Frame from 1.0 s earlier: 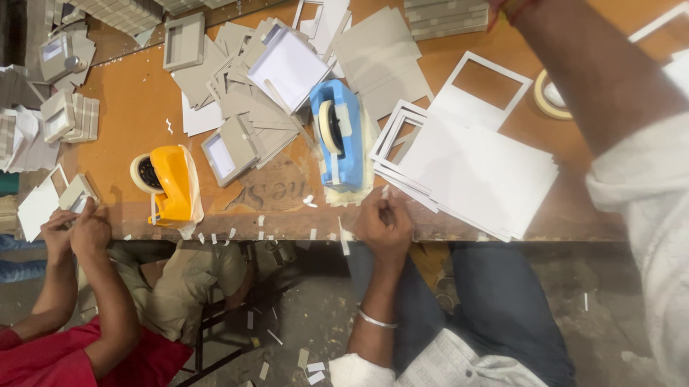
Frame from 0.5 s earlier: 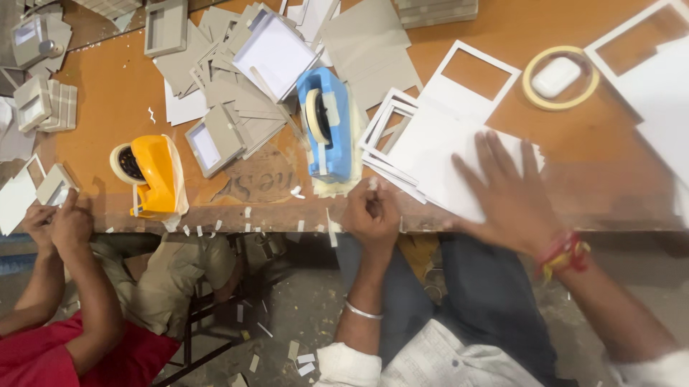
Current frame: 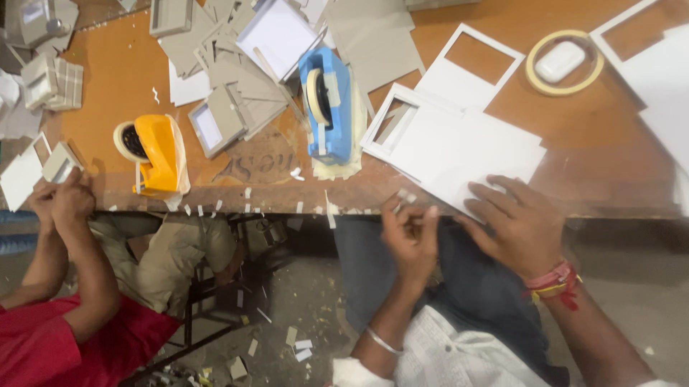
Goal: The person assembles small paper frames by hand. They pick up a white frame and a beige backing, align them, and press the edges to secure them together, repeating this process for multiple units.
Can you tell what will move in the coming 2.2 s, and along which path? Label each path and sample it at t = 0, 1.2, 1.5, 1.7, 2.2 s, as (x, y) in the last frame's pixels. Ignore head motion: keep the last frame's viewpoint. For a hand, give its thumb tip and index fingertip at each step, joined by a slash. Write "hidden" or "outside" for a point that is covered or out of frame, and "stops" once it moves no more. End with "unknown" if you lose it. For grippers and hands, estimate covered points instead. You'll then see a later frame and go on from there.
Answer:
white paper sheet with window cutout: (455, 152) (529, 152) (502, 170) (496, 145) (456, 143)
left hand: (433, 209)/(408, 194) (466, 248)/(451, 228) (441, 223)/(455, 213) (451, 214)/(414, 167) (446, 211)/(419, 159)
right hand: (468, 214)/(474, 205) (526, 207)/(556, 176) (492, 217)/(514, 171) (467, 232)/(517, 160) (445, 208)/(446, 172)

